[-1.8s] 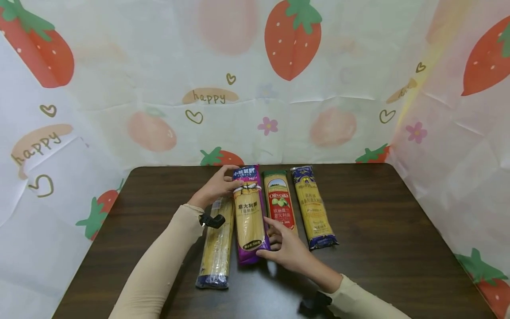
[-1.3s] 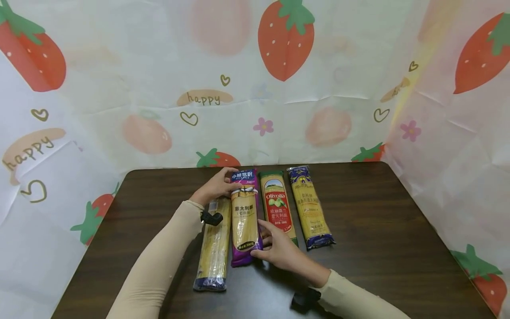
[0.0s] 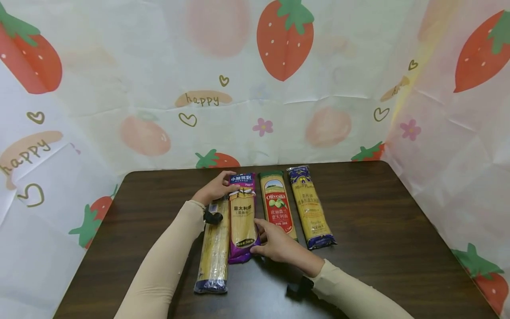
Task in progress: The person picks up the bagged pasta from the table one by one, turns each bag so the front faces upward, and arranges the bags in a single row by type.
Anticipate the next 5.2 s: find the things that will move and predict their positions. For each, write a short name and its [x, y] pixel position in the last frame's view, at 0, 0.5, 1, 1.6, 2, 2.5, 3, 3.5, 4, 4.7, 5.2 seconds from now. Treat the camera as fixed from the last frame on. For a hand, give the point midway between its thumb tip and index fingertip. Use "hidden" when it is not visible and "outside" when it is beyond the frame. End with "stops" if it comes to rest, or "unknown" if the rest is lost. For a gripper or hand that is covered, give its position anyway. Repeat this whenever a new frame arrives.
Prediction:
clear and navy La Sicilia spaghetti bag: [215, 244] [215, 244] [215, 244] [215, 244] [215, 244] [214, 242] [215, 242] [214, 243] [214, 237] [226, 227] [234, 224]
left hand: [236, 178] [233, 176] [225, 184] [223, 195] [223, 196] [224, 197] [223, 198] [220, 198] [217, 191] [223, 183] [223, 176]
right hand: [249, 229] [249, 233] [244, 243] [224, 253] [218, 257] [215, 261] [214, 262] [214, 261] [213, 257] [228, 247] [239, 242]

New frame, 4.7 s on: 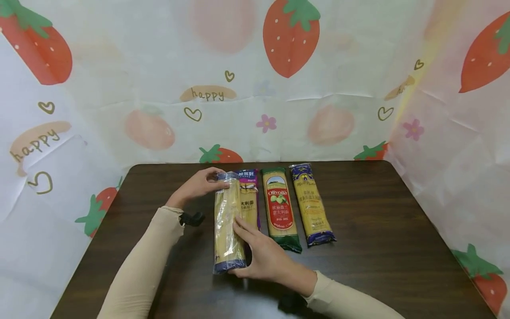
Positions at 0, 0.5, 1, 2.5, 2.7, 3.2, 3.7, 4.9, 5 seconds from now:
clear and navy La Sicilia spaghetti bag: [228, 221] [236, 218] [238, 217] [237, 214] [238, 213] [238, 212] [242, 209] [227, 212] [225, 210]
right hand: [229, 241] [240, 236] [243, 235] [243, 230] [244, 230] [246, 229] [247, 226] [233, 231] [231, 231]

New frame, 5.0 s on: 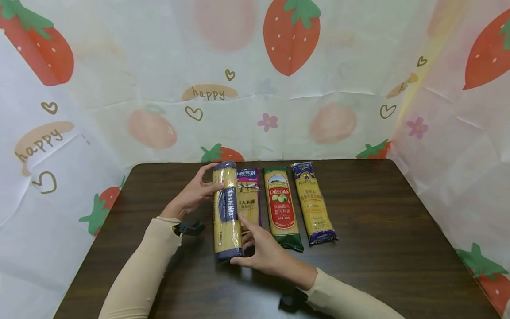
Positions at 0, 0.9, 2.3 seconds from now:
clear and navy La Sicilia spaghetti bag: [226, 209] [215, 206] [214, 206]
right hand: [232, 230] [220, 223] [215, 226]

